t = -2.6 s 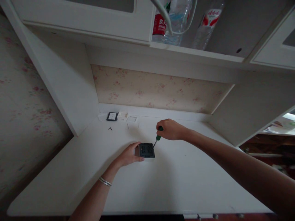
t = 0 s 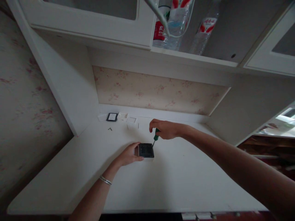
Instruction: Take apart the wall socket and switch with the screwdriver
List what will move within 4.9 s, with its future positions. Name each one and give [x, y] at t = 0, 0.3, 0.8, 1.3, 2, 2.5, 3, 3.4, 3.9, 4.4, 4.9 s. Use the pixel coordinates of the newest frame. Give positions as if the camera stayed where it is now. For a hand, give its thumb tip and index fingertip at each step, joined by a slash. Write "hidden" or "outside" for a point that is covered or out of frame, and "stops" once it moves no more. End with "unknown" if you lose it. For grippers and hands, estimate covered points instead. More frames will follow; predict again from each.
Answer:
right hand: [156, 134]/[150, 132] [152, 129]/[150, 129] [154, 130]/[148, 128] [153, 137]/[146, 130] [152, 134]/[149, 129] [152, 131]/[152, 132] [157, 138]/[150, 132] [157, 139]/[151, 133] [154, 136]/[153, 136] [155, 136]/[150, 134] [155, 140]/[151, 136]

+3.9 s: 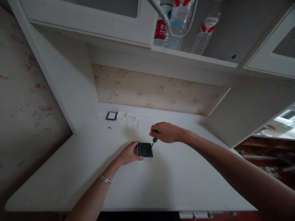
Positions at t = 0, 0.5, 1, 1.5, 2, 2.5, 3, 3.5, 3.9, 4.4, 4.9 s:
green-handled screwdriver: [155, 139] [155, 138] [154, 139] [158, 135] [165, 148] [157, 157] stops
black square socket module: [145, 150] [146, 150] [145, 150] [145, 150] [145, 147] [145, 144] [145, 144] [146, 143] [145, 144] stops
white plastic socket back box: [147, 158] [147, 158] [148, 158] [145, 152] stops
left hand: [143, 159]/[142, 143] [143, 159]/[141, 143] [143, 160]/[141, 144] [144, 159]/[141, 143] [144, 155]/[141, 141] [143, 152]/[138, 136] [143, 152]/[138, 136] [141, 145]/[140, 137] [140, 145]/[140, 139] [141, 146]/[141, 144] [142, 147]/[142, 147]
right hand: [153, 136]/[153, 135] [154, 135]/[149, 133] [155, 139]/[151, 135] [161, 132]/[158, 133] [169, 150]/[167, 147] [160, 155]/[157, 152] [152, 146]/[148, 143] [152, 145]/[150, 142] [151, 145]/[151, 141] [150, 145]/[148, 143] [152, 144]/[151, 145]

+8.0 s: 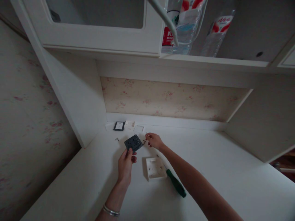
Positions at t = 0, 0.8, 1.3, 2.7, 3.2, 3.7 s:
green-handled screwdriver: [171, 176] [171, 176] [171, 176] [171, 176] [170, 173] [104, 166]
black square socket module: [134, 144] [141, 133] [144, 128] stops
white plastic socket back box: [156, 168] [157, 168] [158, 168] [157, 129] stops
left hand: [133, 149]/[134, 149] [158, 179]/[156, 168] [156, 181]/[157, 178] [156, 169]/[159, 167] [180, 183]/[179, 183] [107, 178]/[109, 174]

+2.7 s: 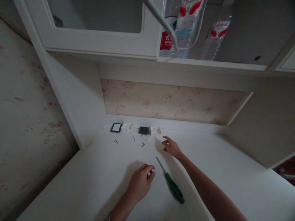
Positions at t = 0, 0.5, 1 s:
green-handled screwdriver: [169, 179] [169, 178] [102, 169]
left hand: [154, 173]/[157, 171] [179, 188]/[178, 189] [104, 181]/[106, 177]
right hand: [164, 143]/[163, 138] [185, 170]/[182, 169] [183, 169]/[179, 168]

